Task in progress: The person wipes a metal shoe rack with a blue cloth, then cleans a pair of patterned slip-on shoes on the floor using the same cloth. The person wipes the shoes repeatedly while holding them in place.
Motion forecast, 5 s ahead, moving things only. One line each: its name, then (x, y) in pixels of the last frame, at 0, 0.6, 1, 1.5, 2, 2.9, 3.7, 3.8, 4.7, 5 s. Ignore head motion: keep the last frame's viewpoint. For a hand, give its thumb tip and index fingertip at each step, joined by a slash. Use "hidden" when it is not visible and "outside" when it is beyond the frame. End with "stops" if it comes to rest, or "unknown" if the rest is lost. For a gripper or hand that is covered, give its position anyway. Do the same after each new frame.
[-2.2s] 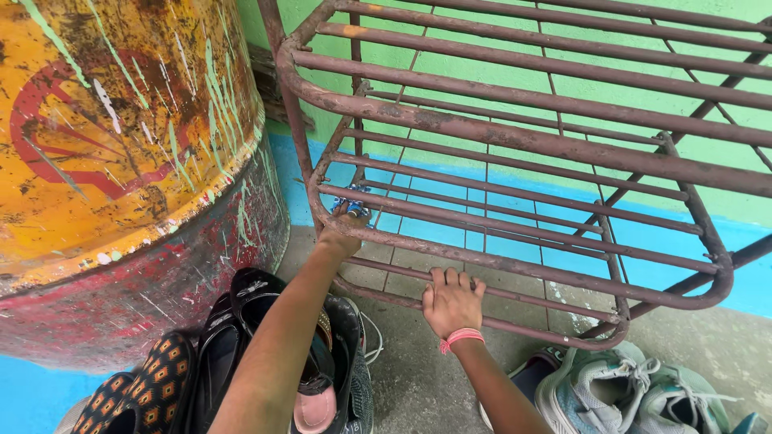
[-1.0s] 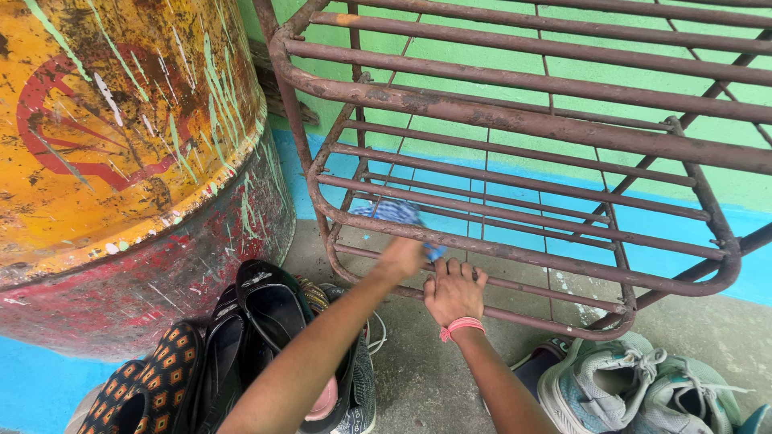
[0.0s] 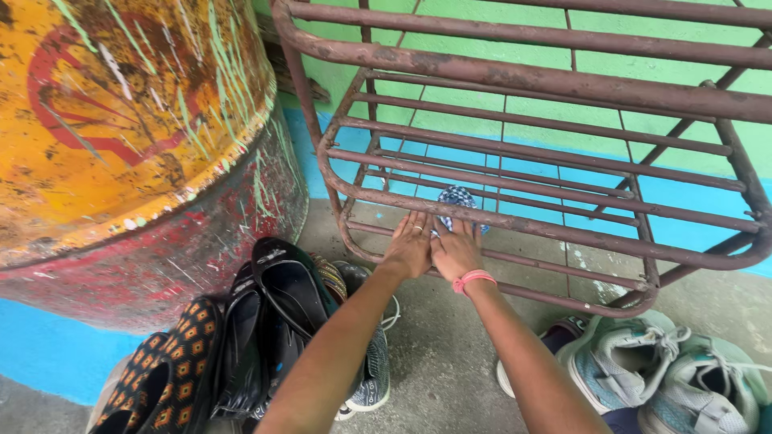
blue checkered cloth: (457, 207) (486, 211) (500, 217) (536, 226) (537, 229) (579, 243) (637, 245) (632, 248) (615, 286) (676, 257)
left hand: (429, 247)/(425, 215) (439, 243)/(426, 214) (437, 244)/(426, 216) (434, 243)/(424, 216) (435, 242)/(424, 216) (505, 271)/(492, 237) (508, 273)/(495, 239) (508, 273)/(496, 238) (507, 267)/(495, 238) (539, 292)/(543, 262)
right hand: (433, 239)/(436, 217) (477, 237)/(492, 238) (483, 233)/(508, 235) (534, 237)/(538, 254) (522, 236)/(528, 255) (564, 258)/(567, 250) (597, 262)/(606, 262) (605, 266)/(616, 262) (629, 299)/(635, 291) (687, 269)/(713, 279)

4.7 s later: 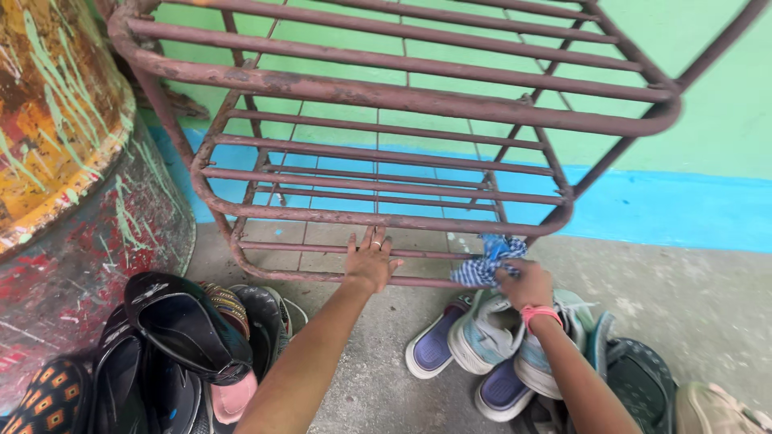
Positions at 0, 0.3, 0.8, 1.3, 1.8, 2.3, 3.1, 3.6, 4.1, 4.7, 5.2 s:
blue checkered cloth: (490, 262) (529, 230) (512, 249) (522, 215) (517, 249) (513, 242) (506, 253) (524, 234) (475, 259) (298, 259) (202, 196)
left hand: (402, 260)/(389, 235) (431, 278)/(432, 251) (434, 294)/(440, 268) (438, 295)/(438, 270) (439, 296)/(440, 272) (441, 295)/(440, 271) (441, 295)/(439, 272) (441, 296)/(438, 272) (451, 295)/(435, 243) (302, 265)/(285, 247) (222, 200)/(199, 186)
right hand: (500, 271)/(505, 263) (537, 238)/(555, 243) (515, 255)/(521, 245) (543, 225)/(570, 205) (518, 255)/(531, 250) (524, 245)/(532, 232) (522, 260)/(530, 258) (534, 237)/(541, 236) (496, 258)/(501, 236) (295, 271)/(302, 240) (259, 252)/(261, 206)

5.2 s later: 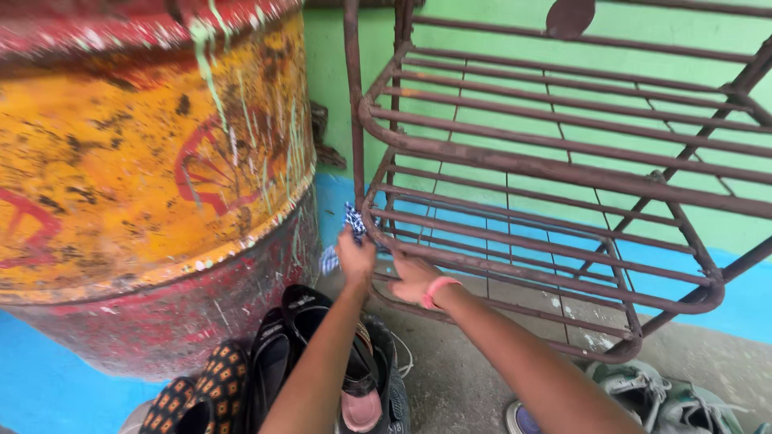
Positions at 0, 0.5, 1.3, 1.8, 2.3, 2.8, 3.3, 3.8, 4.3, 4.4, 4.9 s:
blue checkered cloth: (349, 229) (365, 251) (348, 251) (372, 200) (353, 163) (358, 203) (370, 172) (432, 217) (575, 238) (629, 254) (740, 304)
left hand: (363, 234)/(348, 221) (362, 259)/(355, 253) (349, 266)/(334, 257) (379, 211)/(344, 203) (361, 168)/(329, 136) (343, 210)/(344, 192) (359, 168)/(353, 163) (431, 201)/(425, 201) (581, 234)/(569, 242) (641, 244)/(614, 237) (748, 300)/(721, 261)
right hand: (391, 285)/(395, 245) (376, 304)/(373, 257) (389, 303)/(387, 257) (406, 293)/(403, 281) (405, 241)/(405, 215) (371, 228)/(369, 183) (386, 242)/(382, 217) (443, 252)/(454, 239) (586, 266)/(602, 212) (635, 272)/(631, 242) (764, 294)/outside

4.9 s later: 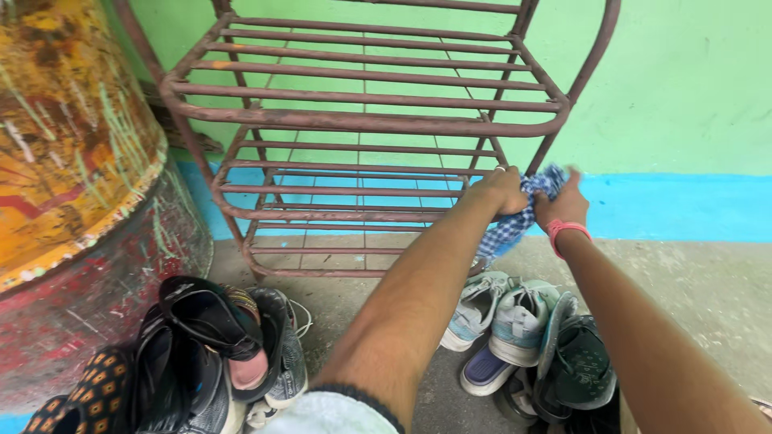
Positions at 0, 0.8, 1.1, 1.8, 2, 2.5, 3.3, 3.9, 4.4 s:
blue checkered cloth: (526, 205) (521, 179) (534, 166) (525, 183) (516, 198) (522, 172) (490, 186) (484, 144) (494, 156)
left hand: (525, 200)/(512, 174) (516, 220)/(502, 201) (515, 221)/(504, 192) (518, 226)/(506, 198) (517, 226)/(502, 200) (514, 225)/(502, 202) (478, 202)/(470, 175) (457, 186)/(440, 159) (458, 189)/(442, 162)
right hand: (541, 194)/(579, 169) (532, 156)/(561, 154) (542, 143)/(557, 126) (533, 154)/(558, 145) (517, 181)/(534, 174) (539, 138)/(558, 131) (501, 187)/(512, 174) (467, 147)/(471, 116) (484, 172)/(491, 160)

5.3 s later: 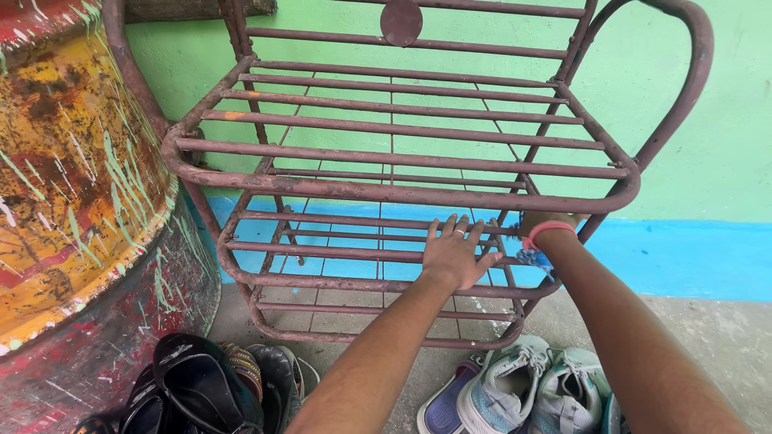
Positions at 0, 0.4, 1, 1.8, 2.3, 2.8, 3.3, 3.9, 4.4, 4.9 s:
blue checkered cloth: (531, 247) (536, 246) (546, 243) (536, 263) (477, 274) (446, 261) (468, 293) (451, 267) (436, 266) (446, 289)
left hand: (500, 253)/(479, 219) (498, 255)/(480, 220) (500, 253)/(481, 218) (488, 265)/(473, 230) (451, 310)/(454, 274) (453, 330)/(434, 283) (431, 302)/(420, 268) (416, 282)/(424, 241) (422, 274)/(415, 233) (430, 273)/(420, 235)
right hand: (527, 230)/(529, 205) (519, 250)/(527, 237) (532, 243)/(534, 240) (553, 291)/(552, 276) (505, 282)/(489, 257) (461, 266)/(463, 252) (472, 281)/(472, 266) (462, 293)/(476, 258) (463, 302)/(459, 252) (458, 289)/(468, 261)

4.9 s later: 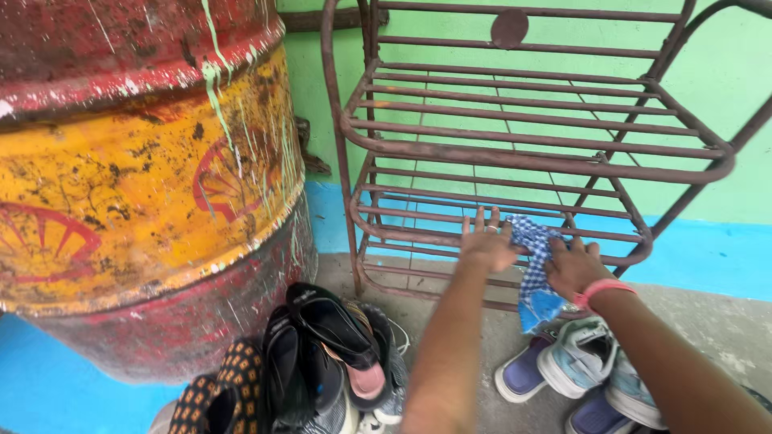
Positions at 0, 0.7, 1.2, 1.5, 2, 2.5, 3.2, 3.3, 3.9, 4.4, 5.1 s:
blue checkered cloth: (536, 268) (463, 260) (468, 268) (479, 273) (514, 257) (455, 322) (322, 396) (307, 411) outside (325, 401) (641, 420)
pair of black and orange patterned slip-on shoes: (220, 392) (220, 392) (220, 392) (220, 392) (220, 392) (220, 392) (220, 392) (220, 392) (224, 425) (240, 400) (492, 383)
left hand: (521, 252)/(510, 221) (464, 291)/(446, 239) (461, 296)/(451, 240) (461, 298)/(458, 235) (462, 297)/(462, 235) (424, 314)/(430, 248) outside/(200, 387) outside/(201, 416) outside/(201, 425) (219, 423)/(223, 410) (539, 418)/(524, 383)
right hand: (548, 267)/(557, 244) (474, 265)/(471, 233) (483, 260)/(476, 238) (498, 268)/(487, 238) (530, 267)/(542, 238) (451, 313)/(449, 285) (273, 386)/(268, 382) (249, 416)/(252, 397) outside/(239, 430) (278, 392)/(264, 368) (557, 347)/(551, 345)

